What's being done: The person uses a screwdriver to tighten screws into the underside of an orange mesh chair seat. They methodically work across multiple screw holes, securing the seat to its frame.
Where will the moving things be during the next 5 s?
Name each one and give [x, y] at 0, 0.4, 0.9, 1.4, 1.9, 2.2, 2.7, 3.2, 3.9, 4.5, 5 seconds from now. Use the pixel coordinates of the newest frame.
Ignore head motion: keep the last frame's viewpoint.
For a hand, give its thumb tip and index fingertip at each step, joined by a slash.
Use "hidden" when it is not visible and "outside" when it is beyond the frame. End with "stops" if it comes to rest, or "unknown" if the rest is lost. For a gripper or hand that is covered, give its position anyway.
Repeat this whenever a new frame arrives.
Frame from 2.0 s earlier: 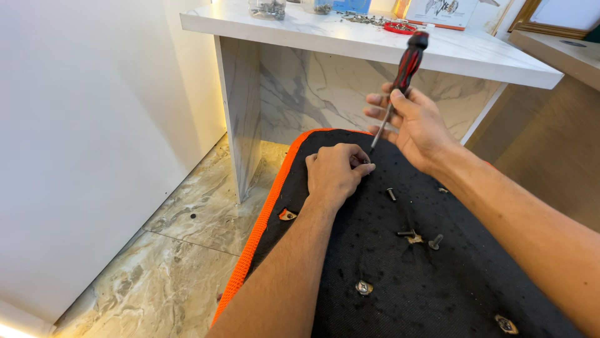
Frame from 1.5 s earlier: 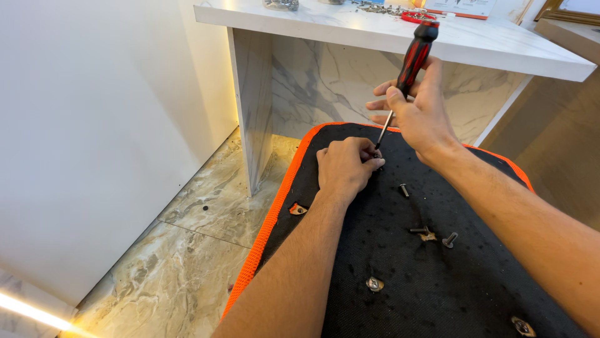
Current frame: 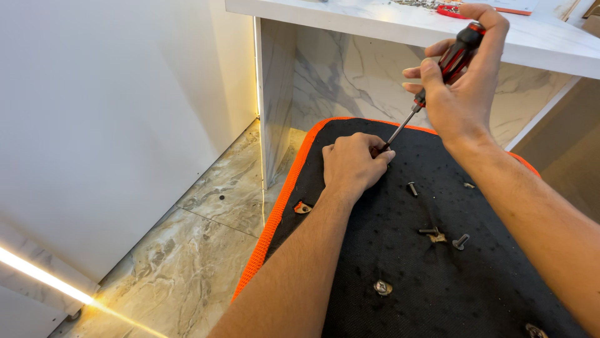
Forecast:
red and black screwdriver: [435, 84] [443, 81] [465, 90] [454, 92] [457, 102] [448, 101] [434, 100] [437, 101] [438, 99] [436, 98] [443, 97]
small black screw: [384, 150] [400, 150] [407, 154] [415, 162] [416, 166] [415, 167] [416, 167] [413, 166] [408, 164] [409, 163] [403, 158]
left hand: [391, 155]/[384, 153] [406, 157]/[399, 153] [412, 161]/[407, 156] [420, 171]/[414, 166] [420, 177]/[415, 171] [419, 176]/[415, 171] [419, 178]/[414, 171] [419, 176]/[411, 171] [418, 170]/[406, 170] [417, 169]/[407, 169] [410, 168]/[405, 169]
right hand: [429, 65]/[458, 19] [438, 63]/[464, 18] [459, 70]/[495, 23] [453, 85]/[473, 26] [447, 94]/[487, 36] [440, 103]/[471, 37] [425, 98]/[453, 36] [419, 101]/[453, 36] [425, 99]/[462, 32] [425, 91]/[456, 28] [433, 93]/[470, 28]

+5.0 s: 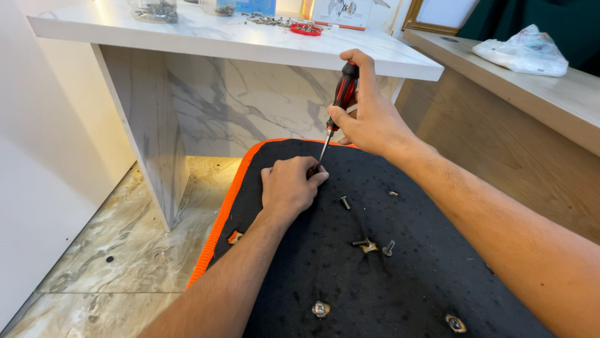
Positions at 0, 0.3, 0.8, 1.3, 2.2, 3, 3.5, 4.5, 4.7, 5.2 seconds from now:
right hand: [329, 110]/[346, 54] [328, 105]/[344, 55] [332, 107]/[348, 56] [326, 114]/[336, 60] [336, 117]/[353, 62] [326, 107]/[342, 59] [321, 114]/[329, 57] [319, 118]/[331, 61] [315, 116]/[332, 62] [321, 109]/[338, 60]

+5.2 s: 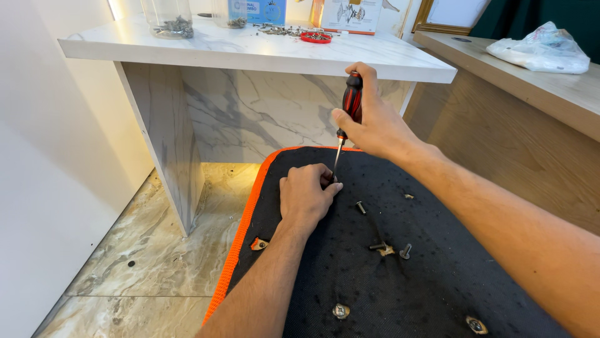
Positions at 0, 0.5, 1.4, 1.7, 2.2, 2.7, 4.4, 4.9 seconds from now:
right hand: [333, 116]/[348, 68] [334, 121]/[346, 66] [331, 128]/[335, 68] [326, 120]/[331, 67] [329, 123]/[336, 70] [335, 128]/[348, 71] [332, 119]/[343, 72] [335, 120]/[346, 71]

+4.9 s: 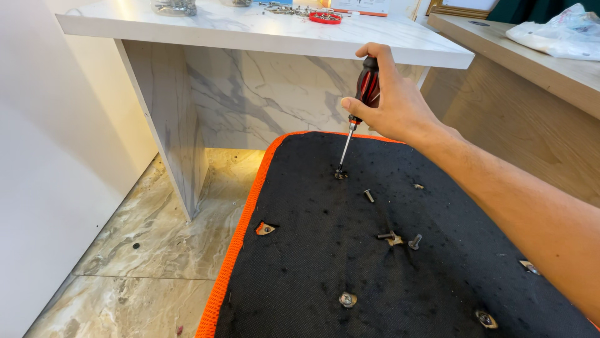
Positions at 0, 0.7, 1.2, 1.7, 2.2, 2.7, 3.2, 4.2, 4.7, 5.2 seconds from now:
red and black screwdriver: [359, 110] [361, 113] [362, 107] [358, 109] [360, 104] [351, 107] [373, 99] [360, 104] stops
small black screw: [340, 170] [337, 175] [343, 166] [343, 168] [340, 163] [347, 162] stops
right hand: [347, 105]/[359, 53] [357, 106]/[371, 53] [356, 104]/[373, 59] [378, 84]/[341, 98] [357, 81]/[348, 98] [345, 81]/[341, 90] [383, 77]/[360, 88] [375, 85]/[349, 94] [377, 85]/[352, 90] [373, 89]/[353, 94]

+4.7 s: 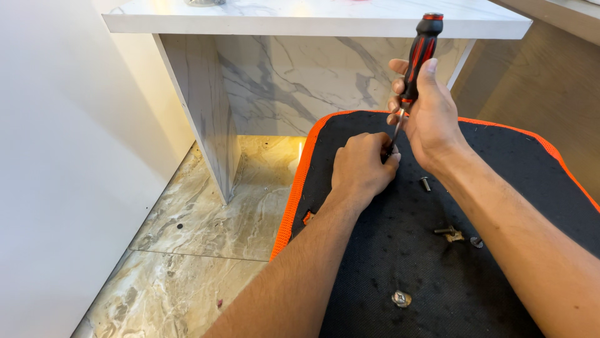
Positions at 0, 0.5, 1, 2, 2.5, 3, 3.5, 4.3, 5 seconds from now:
red and black screwdriver: [412, 83] [409, 82] [414, 82] [420, 78] [406, 78] [404, 84] [406, 84] [410, 85] [398, 85]
right hand: [428, 60]/[395, 68] [423, 66]/[397, 72] [421, 64]/[408, 60] [414, 64]/[433, 7] [398, 68]/[407, 9] [394, 78]/[410, 19] [395, 80]/[416, 17] [400, 77]/[423, 15] [388, 83]/[396, 18]

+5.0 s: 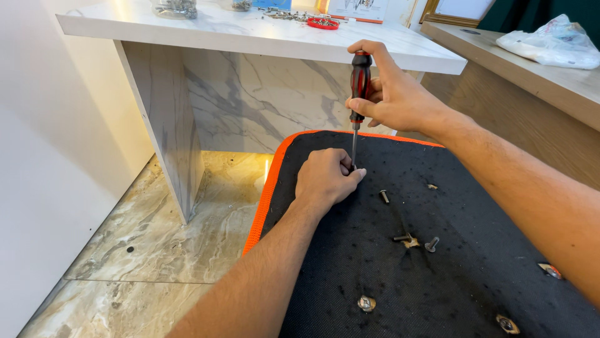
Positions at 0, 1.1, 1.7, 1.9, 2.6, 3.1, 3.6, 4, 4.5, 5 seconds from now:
red and black screwdriver: [358, 108] [378, 106] [368, 104] [372, 106] [371, 108] [380, 108] [363, 108] [365, 106] [375, 103] [375, 106]
left hand: [363, 175]/[350, 171] [350, 175]/[355, 159] [350, 170]/[349, 161] [356, 172]/[355, 161] [365, 174]/[363, 165] [362, 171]/[364, 160] [359, 173]/[361, 166] stops
right hand: [350, 105]/[356, 50] [369, 97]/[393, 45] [361, 105]/[375, 49] [356, 103]/[373, 49] [365, 120]/[372, 56] [373, 112]/[396, 49] [351, 111]/[361, 51] [358, 106]/[362, 50] [373, 111]/[381, 50] [366, 109]/[376, 47]

